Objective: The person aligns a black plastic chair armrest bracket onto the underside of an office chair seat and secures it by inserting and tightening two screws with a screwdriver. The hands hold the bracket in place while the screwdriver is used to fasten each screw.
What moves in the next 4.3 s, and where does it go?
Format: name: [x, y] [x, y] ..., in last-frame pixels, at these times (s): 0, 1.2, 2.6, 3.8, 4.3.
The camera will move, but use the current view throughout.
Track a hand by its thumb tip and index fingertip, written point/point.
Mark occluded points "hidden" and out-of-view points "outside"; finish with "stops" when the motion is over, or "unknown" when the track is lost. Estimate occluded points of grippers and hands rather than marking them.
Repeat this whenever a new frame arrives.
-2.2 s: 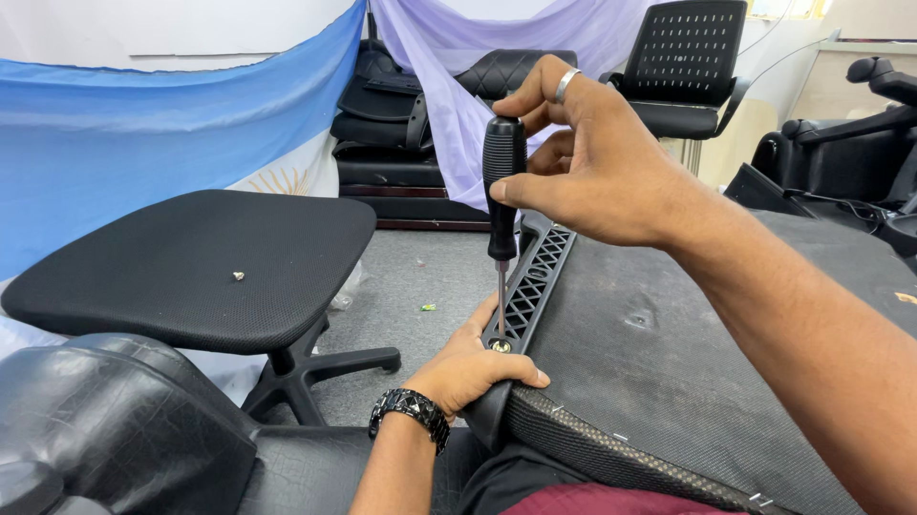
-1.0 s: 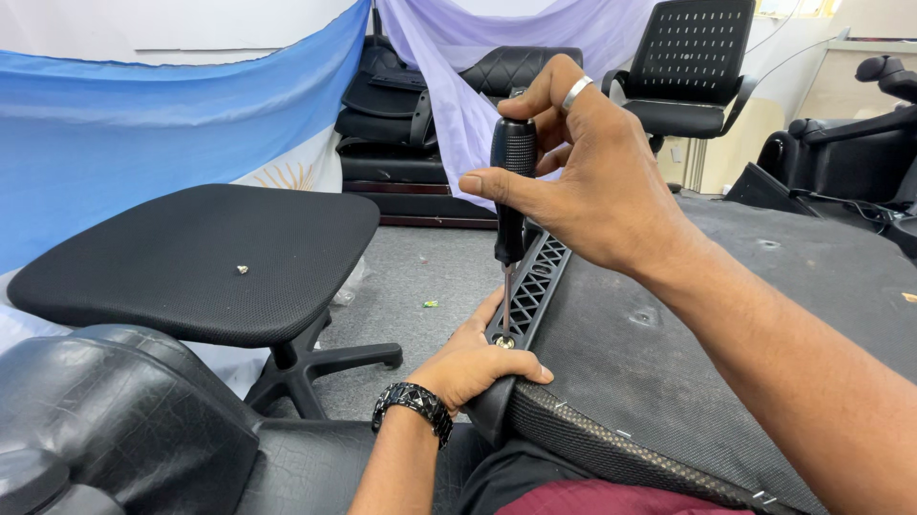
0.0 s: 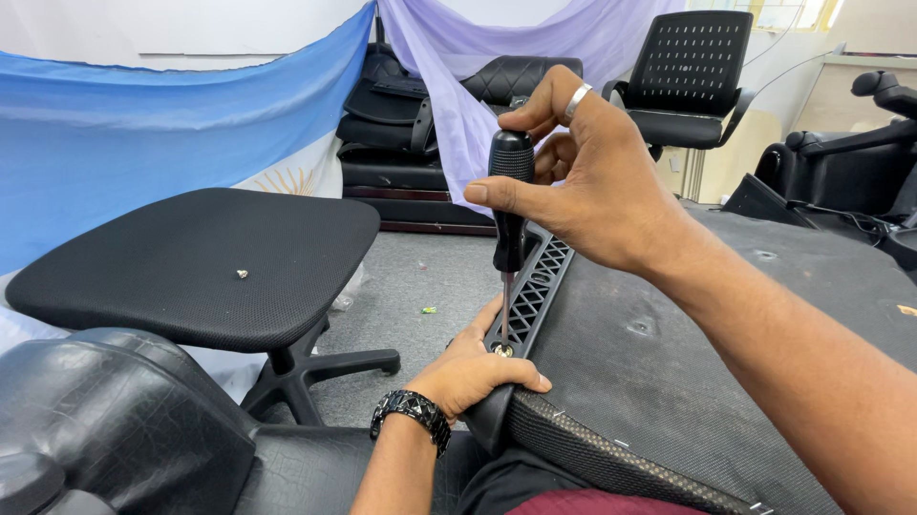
black-handled screwdriver: [510, 236] [523, 238] [491, 242] [535, 231] [579, 204]
right hand: [485, 187]/[515, 136] [509, 209]/[540, 138] [468, 219]/[494, 140] [522, 196]/[559, 115] [596, 151]/[642, 98]

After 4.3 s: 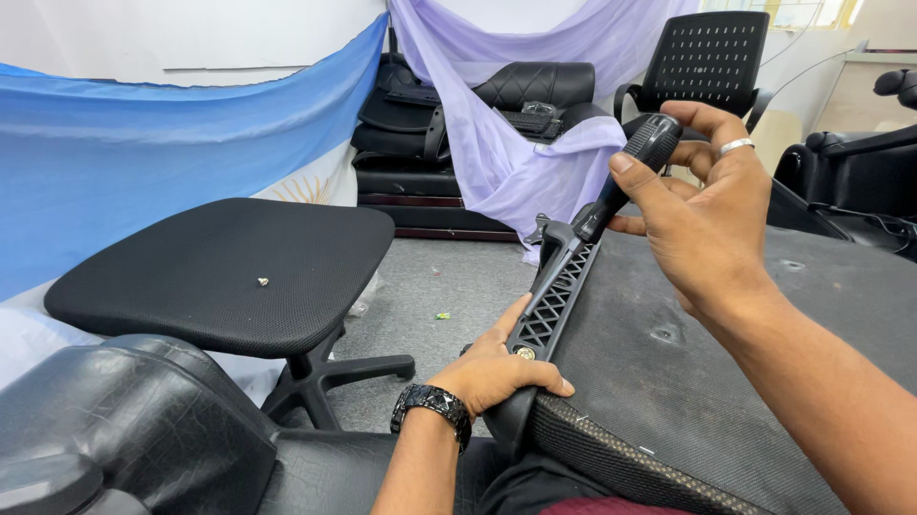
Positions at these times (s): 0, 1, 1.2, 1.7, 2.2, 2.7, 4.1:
black-handled screwdriver: [600, 212] [647, 188] [686, 202] [649, 258] [642, 261] [634, 248] [537, 228]
black plastic lattice armrest bracket: [553, 298] [555, 296] [552, 277] [569, 290] [565, 289] [562, 292] [557, 290]
left hand: [558, 391]/[525, 299] [569, 380]/[524, 299] [575, 352]/[527, 277] [576, 355]/[537, 304] [576, 380]/[525, 299] [577, 382]/[519, 298] [566, 378]/[516, 296]
right hand: [618, 160]/[663, 107] [687, 142]/[708, 134] [720, 175]/[713, 184] [686, 225]/[682, 234] [678, 232]/[670, 245] [673, 209]/[668, 218] [514, 184]/[534, 110]

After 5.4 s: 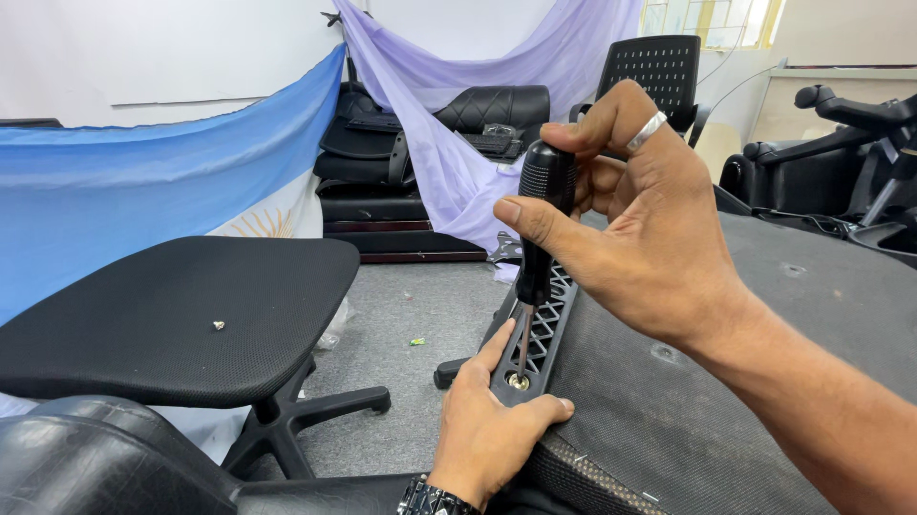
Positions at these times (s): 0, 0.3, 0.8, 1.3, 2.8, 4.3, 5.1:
black-handled screwdriver: [537, 263] [535, 258] [536, 260] [533, 258] [542, 255] [654, 225] [624, 259]
black plastic lattice armrest bracket: [546, 315] [543, 311] [548, 309] [547, 309] [545, 309] [552, 297] [533, 307]
left hand: [565, 407]/[506, 321] [562, 406]/[506, 324] [563, 408]/[509, 325] [565, 405]/[505, 320] [564, 395]/[506, 315] [572, 392]/[507, 312] [549, 414]/[499, 340]
right hand: [514, 213]/[557, 154] [529, 200]/[559, 147] [524, 208]/[553, 147] [529, 206]/[552, 143] [528, 215]/[571, 138] [708, 191]/[719, 197] [664, 229]/[669, 234]

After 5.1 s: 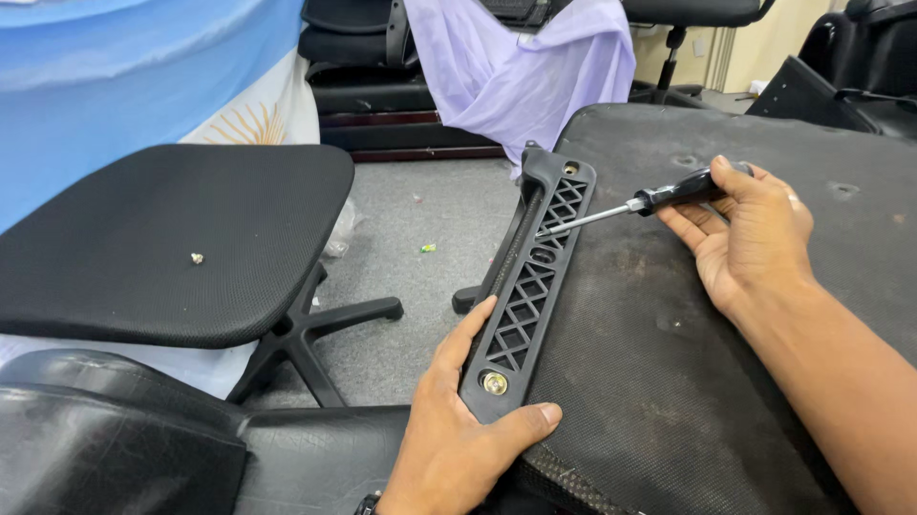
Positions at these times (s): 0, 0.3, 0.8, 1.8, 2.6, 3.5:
black-handled screwdriver: [658, 197] [649, 199] [653, 195] [525, 239] [473, 252] [449, 242]
black plastic lattice armrest bracket: [536, 272] [539, 262] [532, 269] [525, 272] [509, 299] [528, 293]
brass screw: [494, 383] [494, 383] [494, 383] [471, 376] [465, 373] hidden
left hand: [548, 414]/[494, 307] [551, 409]/[501, 299] [549, 415]/[495, 304] [551, 414]/[487, 305] [553, 412]/[491, 307] [548, 429]/[502, 343]
right hand: [718, 159]/[722, 164] [704, 157]/[717, 156] [716, 155]/[719, 158] [540, 188]/[545, 88] [479, 216]/[490, 95] [379, 247]/[438, 191]

